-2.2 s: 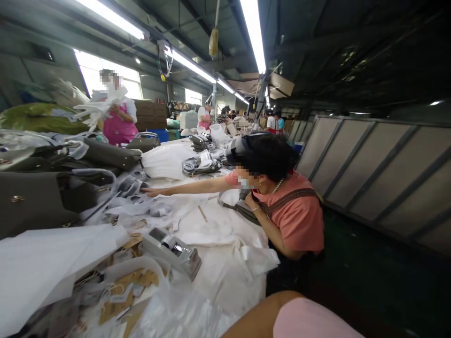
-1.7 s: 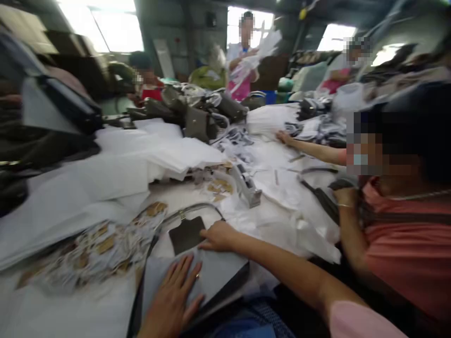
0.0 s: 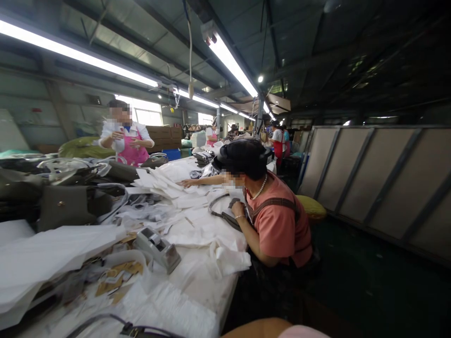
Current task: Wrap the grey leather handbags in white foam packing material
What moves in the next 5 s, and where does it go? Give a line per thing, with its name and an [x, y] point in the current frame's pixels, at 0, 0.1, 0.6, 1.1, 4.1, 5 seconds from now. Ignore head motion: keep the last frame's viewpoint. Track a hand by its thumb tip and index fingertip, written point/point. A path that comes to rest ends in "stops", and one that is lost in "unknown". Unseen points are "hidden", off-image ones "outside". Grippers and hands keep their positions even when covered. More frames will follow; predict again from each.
white rectangular foam pad: hidden hidden hidden hidden [159, 188] [175, 201]

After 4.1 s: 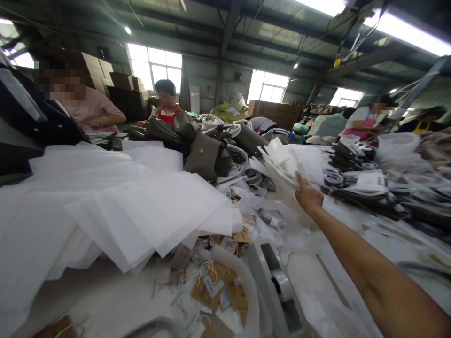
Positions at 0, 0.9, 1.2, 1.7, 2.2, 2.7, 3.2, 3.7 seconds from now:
white rectangular foam pad: [285, 177] [331, 226] [379, 288] hidden hidden hidden hidden hidden
right hand: [296, 190]/[298, 172] [355, 264]/[350, 234] outside/[392, 286] unknown

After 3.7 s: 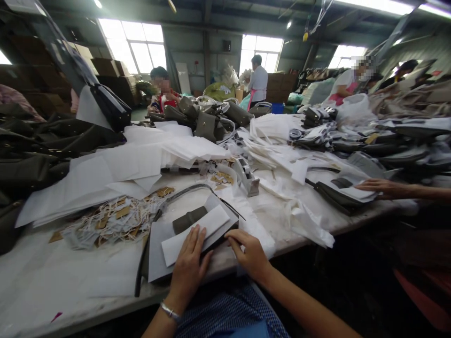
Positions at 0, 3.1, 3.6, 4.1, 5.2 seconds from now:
grey leather handbag: [192, 237] hidden [201, 227] [191, 233] [191, 233]
thin translucent foam sheet: [161, 246] hidden [178, 230] [160, 243] [157, 247]
white foam tube: hidden hidden outside [303, 270] hidden
right hand: [228, 240]/[222, 237] outside outside [376, 256]/[349, 245] [227, 235]/[210, 226]

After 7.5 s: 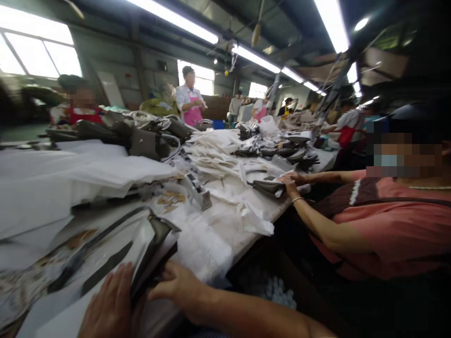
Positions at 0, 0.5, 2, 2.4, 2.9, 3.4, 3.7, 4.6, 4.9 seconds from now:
grey leather handbag: [120, 272] [101, 275] [105, 280] [104, 296] [103, 311] [100, 312] [100, 308] [102, 295] [102, 295]
thin translucent foam sheet: hidden [23, 335] [20, 330] outside outside outside outside outside outside
white rectangular foam pad: hidden [50, 323] [68, 308] [99, 302] [102, 317] [104, 315] [102, 308] [107, 296] [109, 295]
thin white foam strip: [194, 252] [194, 252] [169, 282] [177, 237] [143, 238] [141, 228] [139, 224] [156, 277] [154, 253]
right hand: [136, 300]/[138, 277] [191, 272]/[183, 254] [141, 263]/[142, 260] [183, 233]/[176, 227] [136, 240]/[141, 234] [136, 234]/[143, 230] [131, 236]/[135, 233] [166, 276]/[148, 289] [170, 285]/[160, 292]

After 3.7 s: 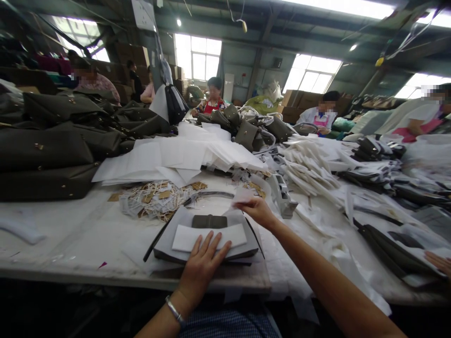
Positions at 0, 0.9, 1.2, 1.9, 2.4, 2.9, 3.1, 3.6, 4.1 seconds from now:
thin translucent foam sheet: [171, 232] [177, 227] [177, 225] [177, 226] stops
thin white foam strip: [242, 199] [241, 246] [240, 226] [244, 227] [241, 235] stops
left hand: [215, 256]/[231, 245] [211, 249]/[229, 231] [212, 252]/[232, 234] [230, 250]/[234, 233] [234, 253]/[235, 234] stops
right hand: [234, 204]/[234, 203] [246, 251]/[234, 249] [243, 259]/[237, 258] [254, 237]/[240, 235] [223, 220]/[221, 216] [230, 220]/[232, 222] [230, 215]/[225, 211] [231, 216]/[230, 218] [241, 221]/[231, 223]

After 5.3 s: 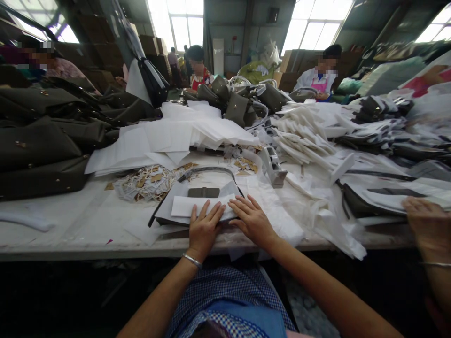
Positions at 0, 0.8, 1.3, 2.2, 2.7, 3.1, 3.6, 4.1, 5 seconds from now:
thin white foam strip: [230, 200] hidden hidden [226, 180] [224, 177] [226, 193] [226, 198] [227, 201] [226, 202]

